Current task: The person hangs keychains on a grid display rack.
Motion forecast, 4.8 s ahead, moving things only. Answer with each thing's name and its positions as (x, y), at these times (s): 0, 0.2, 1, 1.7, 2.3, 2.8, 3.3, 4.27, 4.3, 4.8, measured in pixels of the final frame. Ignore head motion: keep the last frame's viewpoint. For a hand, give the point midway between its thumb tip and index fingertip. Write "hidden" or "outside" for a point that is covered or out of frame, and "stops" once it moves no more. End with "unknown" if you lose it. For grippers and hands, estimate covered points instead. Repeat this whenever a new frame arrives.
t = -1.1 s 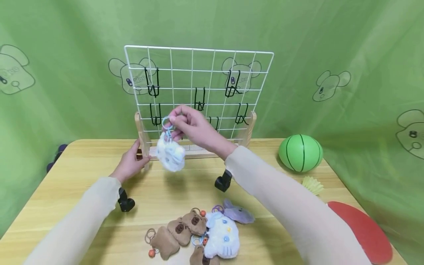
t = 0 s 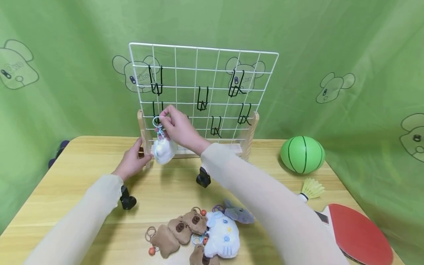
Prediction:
white cat plush keychain: (162, 149) (161, 148) (160, 140) stops
purple bunny plush keychain: (239, 214) (239, 214) (239, 214) (239, 214) (243, 221) (243, 221) (241, 218) (223, 196) (222, 196) (219, 187)
right hand: (171, 119) (173, 120) (184, 136) (222, 197) (230, 207) (228, 206) (229, 198) (236, 172) (235, 171) (227, 166)

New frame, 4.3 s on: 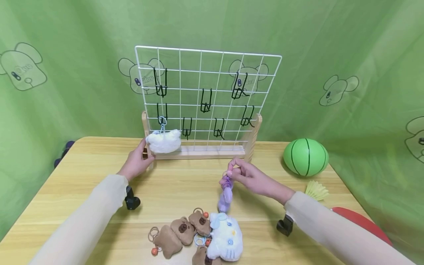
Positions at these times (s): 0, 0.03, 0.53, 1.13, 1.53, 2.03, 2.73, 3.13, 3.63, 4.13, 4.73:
purple bunny plush keychain: (226, 197) (225, 197) (222, 189) (216, 190) (209, 189) (196, 168) (175, 124) (160, 117) (165, 114) stops
right hand: (238, 174) (238, 173) (230, 168) (225, 170) (219, 170) (202, 148) (180, 92) (172, 84) (176, 88) (181, 90) (198, 133)

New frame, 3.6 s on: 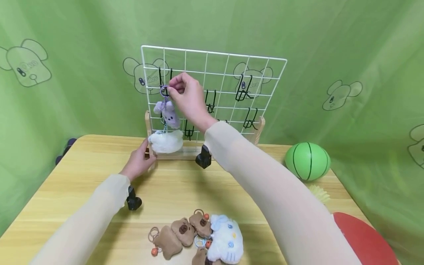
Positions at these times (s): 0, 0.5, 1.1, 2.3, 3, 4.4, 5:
brown capybara plush keychain: (201, 225) (201, 225) (201, 225) (200, 225) (199, 224) (201, 221) (195, 180)
right hand: (180, 88) (185, 91) (202, 134) (212, 211) (209, 210) (211, 191) (207, 157)

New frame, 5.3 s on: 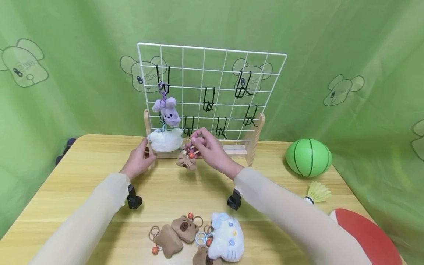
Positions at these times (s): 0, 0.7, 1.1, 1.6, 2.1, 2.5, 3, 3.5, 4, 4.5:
brown capybara plush keychain: (186, 161) (187, 151) (187, 147) stops
brown capybara plush keychain: (185, 228) (185, 228) (185, 228) (185, 228) (185, 228) (184, 228) (186, 225) (189, 225) (204, 215) (212, 171)
right hand: (203, 140) (202, 133) (207, 139) (207, 184) (209, 217) (209, 220) (208, 212) (211, 200) (215, 185) (224, 143)

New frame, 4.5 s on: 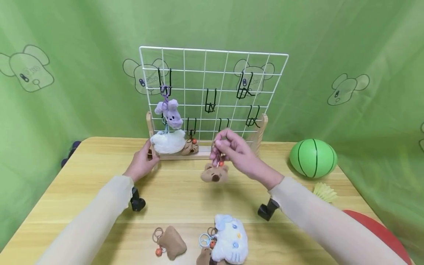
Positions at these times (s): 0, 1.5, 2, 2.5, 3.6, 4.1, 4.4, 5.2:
brown capybara plush keychain: (215, 173) (209, 127) stops
brown capybara plush keychain: (205, 258) (205, 258) (205, 258) (205, 258) (209, 257) (208, 252) (206, 246) (214, 212)
right hand: (226, 144) (227, 110) (237, 119) (231, 167) (227, 229) (223, 220) (223, 216) (230, 189)

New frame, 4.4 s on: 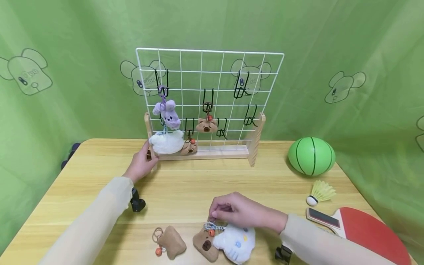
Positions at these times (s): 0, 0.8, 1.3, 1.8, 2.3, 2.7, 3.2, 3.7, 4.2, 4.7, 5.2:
brown capybara plush keychain: (205, 244) (213, 211) (221, 178) (222, 153) (220, 150) stops
white cat plush keychain: (236, 242) (236, 242) (236, 242) (236, 242) (236, 242) (236, 242) (236, 242) (236, 242) (226, 228) (225, 228) (229, 228)
right hand: (222, 215) (229, 187) (236, 153) (237, 134) (235, 135) (238, 137) (233, 170) (221, 207) (222, 209) (224, 201) (230, 195)

